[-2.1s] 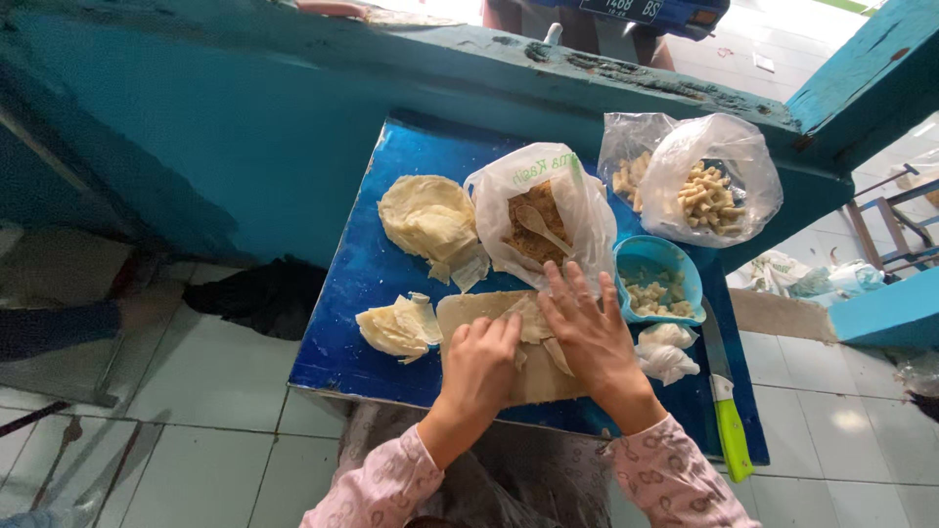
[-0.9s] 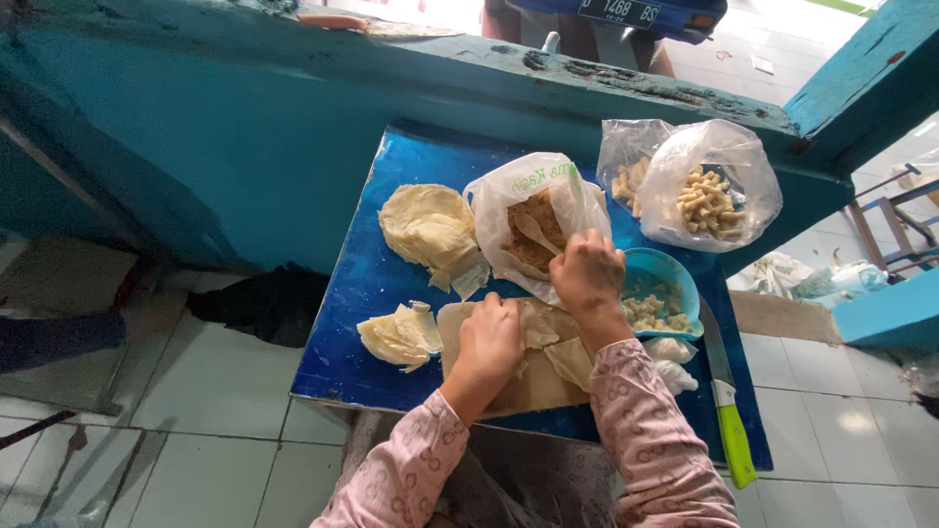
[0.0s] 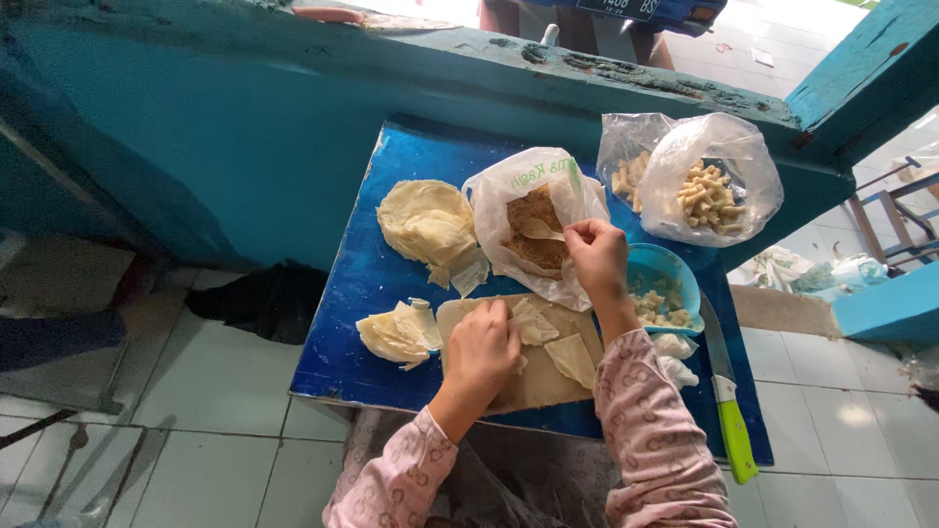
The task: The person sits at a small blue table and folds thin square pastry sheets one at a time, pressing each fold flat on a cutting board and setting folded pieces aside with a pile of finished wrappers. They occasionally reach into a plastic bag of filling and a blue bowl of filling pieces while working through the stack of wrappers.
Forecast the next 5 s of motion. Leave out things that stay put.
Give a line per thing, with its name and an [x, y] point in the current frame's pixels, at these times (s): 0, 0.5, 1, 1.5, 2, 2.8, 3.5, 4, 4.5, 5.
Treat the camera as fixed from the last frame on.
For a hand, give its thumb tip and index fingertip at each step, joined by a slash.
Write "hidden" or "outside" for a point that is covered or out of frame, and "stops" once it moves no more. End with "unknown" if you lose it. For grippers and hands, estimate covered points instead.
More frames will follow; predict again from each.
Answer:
small translucent plastic spoon: [546, 232] [543, 245] [558, 250] [554, 329] [554, 327] [551, 248] stops
left hand: [515, 325]/[504, 320] [512, 331]/[506, 324] [510, 330]/[506, 315] [508, 327]/[507, 307] [514, 330]/[514, 303] [519, 333]/[517, 329] [519, 333]/[514, 329] [520, 331]/[515, 329] [517, 334]/[519, 317] [514, 352]/[516, 337]
right hand: [565, 226]/[569, 228] [565, 238]/[565, 241] [598, 250]/[593, 252] [590, 334]/[586, 331] [593, 331]/[590, 327] [545, 325]/[552, 328] [545, 330]/[557, 323] [549, 320]/[544, 315] [535, 330]/[537, 320] [534, 337]/[535, 332]

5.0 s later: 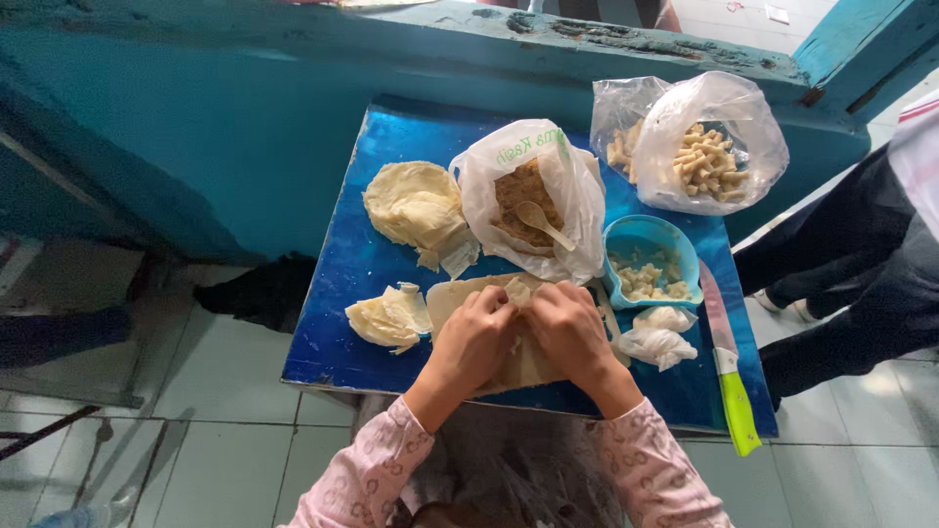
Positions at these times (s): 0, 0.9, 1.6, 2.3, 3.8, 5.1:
thin square pastry sheet: [518, 293] [517, 288] [516, 286] [504, 300] hidden [828, 179]
left hand: [509, 332]/[511, 316] [506, 321]/[506, 314] [501, 309]/[499, 305] [494, 312]/[493, 293] [498, 323]/[504, 314] [476, 359]/[474, 332]
right hand: [529, 315]/[530, 311] [515, 321]/[524, 312] [518, 314]/[524, 302] [507, 319]/[512, 310] [511, 328]/[511, 315] [814, 189]/[819, 190]

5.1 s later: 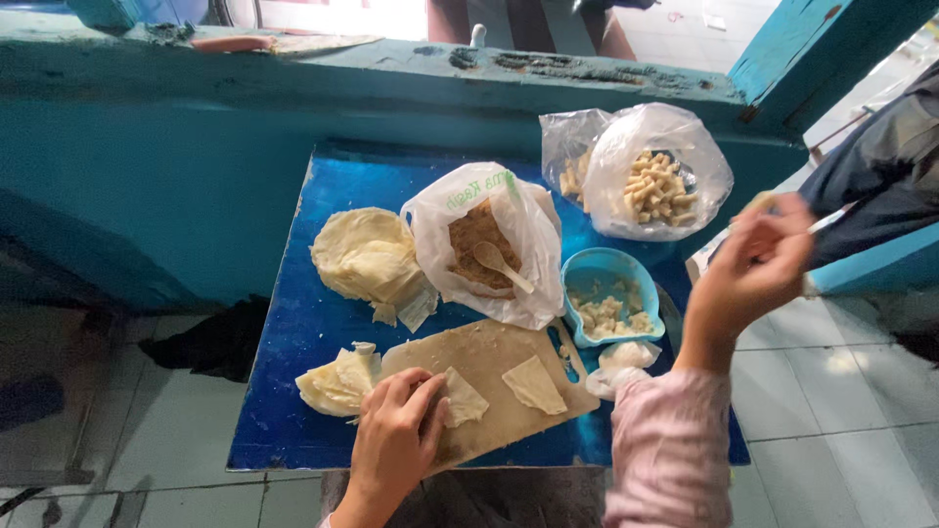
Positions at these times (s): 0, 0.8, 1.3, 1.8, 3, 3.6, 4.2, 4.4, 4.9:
small translucent plastic spoon: [499, 264] [499, 264] [499, 264] [499, 264] [499, 264] [495, 252] [492, 250] [497, 249] [497, 347]
thin square pastry sheet: [461, 397] [465, 395] [479, 377] [465, 389] [449, 382] [459, 385] [456, 387] stops
left hand: [443, 405]/[439, 377] [446, 384]/[441, 377] [478, 376]/[468, 377] [448, 385]/[444, 372] [437, 389]/[421, 388] [443, 382]/[431, 385] [442, 394]/[434, 368] [440, 397]/[433, 371] [437, 396]/[428, 364]
right hand: [751, 212]/[756, 213] [538, 355]/[539, 346] [583, 342]/[587, 332] [582, 338]/[592, 326] [495, 391]/[459, 349] [523, 264]/[533, 264] [518, 239]/[512, 240] [529, 238]/[520, 239] [543, 333]/[531, 333]

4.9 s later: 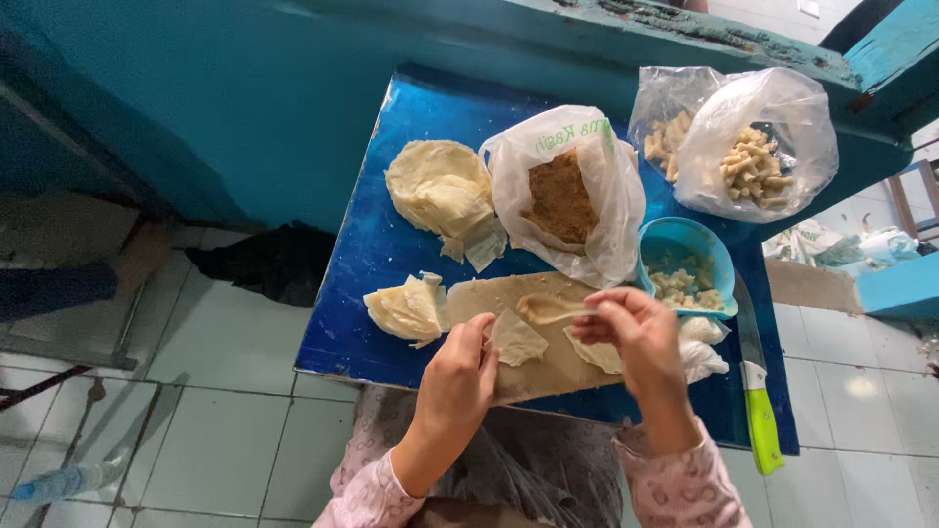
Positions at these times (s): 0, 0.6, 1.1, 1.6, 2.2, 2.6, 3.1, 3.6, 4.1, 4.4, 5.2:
small translucent plastic spoon: [555, 309] [525, 350] [552, 219] stops
left hand: [494, 347]/[489, 314] [496, 352]/[490, 310] [505, 351]/[503, 330] [507, 351]/[500, 347] [498, 368]/[508, 344] [494, 364]/[506, 343] [500, 346]/[499, 341] [503, 335]/[489, 332] [487, 322]/[488, 315] [495, 342]/[505, 319] [487, 338]/[498, 317]
right hand: [605, 304]/[590, 301] [557, 395]/[543, 371] [569, 282]/[562, 254] [538, 333]/[537, 323] [536, 369]/[527, 351] [526, 348]/[531, 345] [518, 345]/[517, 339] [516, 332]/[523, 327] [514, 349]/[509, 333] [514, 339]/[513, 326] [516, 332]/[512, 316]

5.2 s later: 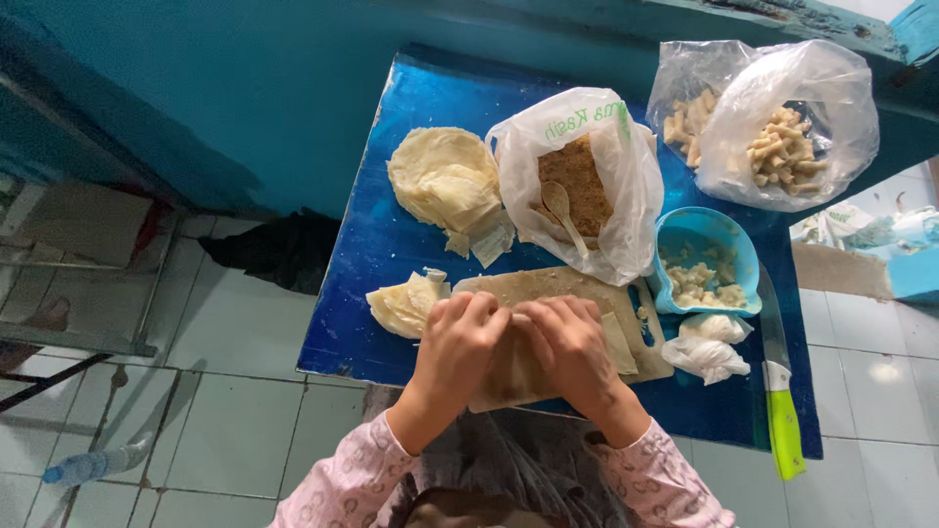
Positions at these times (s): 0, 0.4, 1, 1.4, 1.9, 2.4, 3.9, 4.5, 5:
thin square pastry sheet: hidden hidden [506, 305] [566, 268] hidden hidden hidden hidden hidden
thin square pastry sheet: [618, 343] [618, 343] [618, 343] [618, 343] [618, 343] [606, 351] [553, 347] [544, 347] [534, 345]
left hand: [495, 333]/[507, 312] [498, 323]/[508, 280] [457, 294]/[446, 245] [430, 306]/[403, 258] [440, 308]/[406, 261] [429, 329]/[419, 300] [530, 335]/[518, 339] [520, 340]/[512, 338] [513, 344]/[504, 336]
right hand: [526, 327]/[521, 311] [532, 328]/[518, 299] [527, 319]/[517, 295] [579, 280]/[584, 268] [917, 151]/[908, 135] [579, 390]/[588, 368] [652, 303]/[667, 291] [665, 310]/[678, 305] [580, 346]/[552, 320]

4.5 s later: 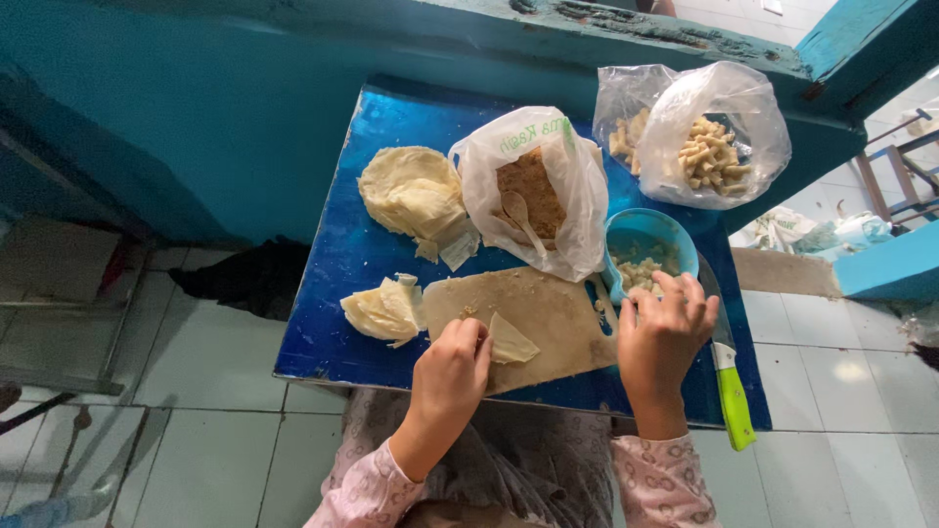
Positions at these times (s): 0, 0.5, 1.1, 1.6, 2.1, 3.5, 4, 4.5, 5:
small translucent plastic spoon: [522, 219] [522, 219] [522, 219] [522, 219] [522, 219] [534, 195] [537, 318] [511, 353] [521, 220]
thin square pastry sheet: [511, 340] [501, 339] [491, 339] [499, 339] [501, 342] [499, 340] [496, 338] [497, 340] [506, 345]
left hand: [490, 338]/[482, 337] [484, 343]/[475, 336] [482, 342]/[471, 335] [484, 343]/[471, 335] [483, 342]/[472, 343] [479, 337]/[473, 318] [476, 343]/[472, 323] [480, 345]/[476, 325] [493, 341]/[494, 319]
right hand: [622, 305]/[632, 299] [546, 342]/[518, 318] [539, 357]/[496, 315] [619, 315]/[607, 272] [605, 302]/[604, 291] [574, 194]/[567, 193] [594, 316]/[582, 314] [549, 398]/[540, 381] [542, 268]/[535, 240]

